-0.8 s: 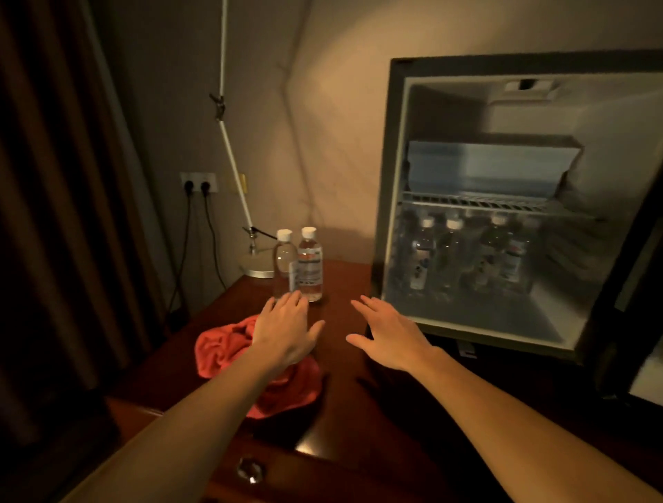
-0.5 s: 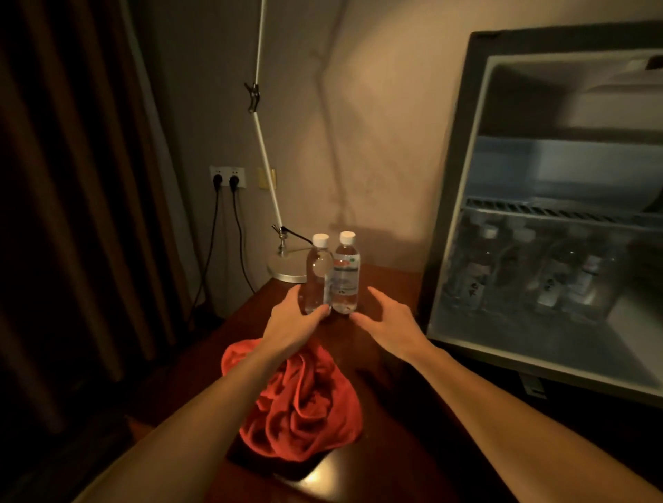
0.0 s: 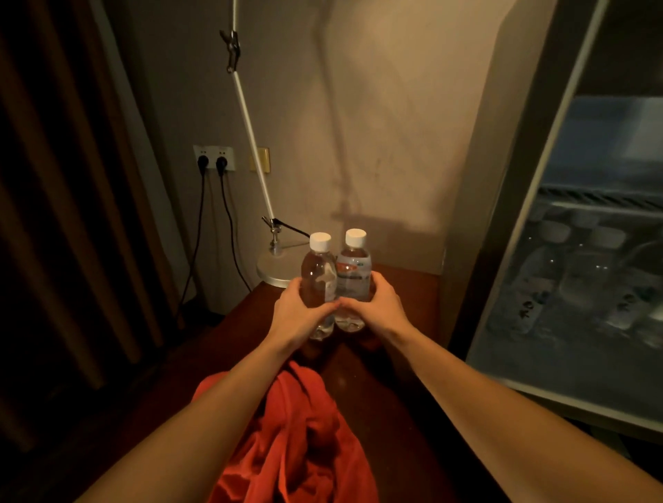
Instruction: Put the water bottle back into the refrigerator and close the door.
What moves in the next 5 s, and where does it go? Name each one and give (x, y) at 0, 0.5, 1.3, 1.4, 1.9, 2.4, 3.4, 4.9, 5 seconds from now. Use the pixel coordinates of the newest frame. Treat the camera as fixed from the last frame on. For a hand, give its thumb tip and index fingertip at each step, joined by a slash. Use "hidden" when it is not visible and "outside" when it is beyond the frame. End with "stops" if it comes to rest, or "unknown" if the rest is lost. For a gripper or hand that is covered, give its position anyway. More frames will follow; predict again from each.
clear water bottle with white cap: (319, 285) (337, 298) outside outside outside (662, 299) (659, 307) stops
water bottle with red-striped label: (353, 280) (379, 299) outside outside outside outside outside stops
left hand: (340, 303)/(318, 284) (357, 326)/(340, 298) outside outside outside/(644, 294) outside/(641, 292) outside unknown
right hand: (336, 303)/(353, 275) (355, 319)/(377, 293) outside outside outside outside outside unknown

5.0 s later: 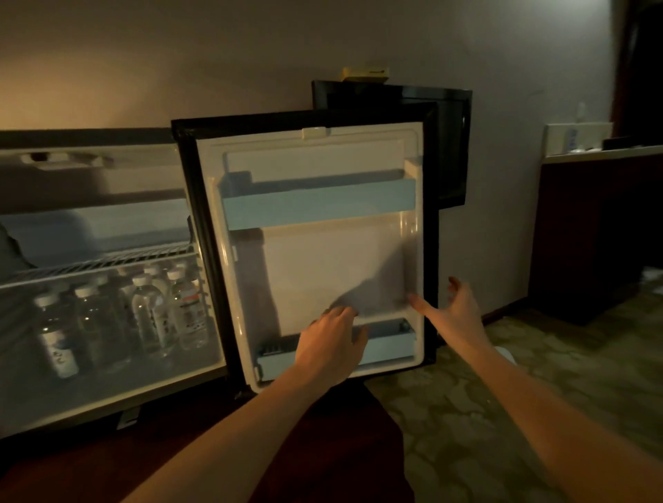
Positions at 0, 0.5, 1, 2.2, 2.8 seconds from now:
mini fridge door: (316, 249) (312, 252) (307, 269) (77, 299) (113, 279)
left hand: (366, 324)/(360, 311) (397, 350)/(384, 351) (433, 425)/(390, 408) outside outside
right hand: (409, 297)/(448, 277) (428, 312)/(439, 294) (469, 341)/(453, 322) outside (2, 421)/(23, 366)

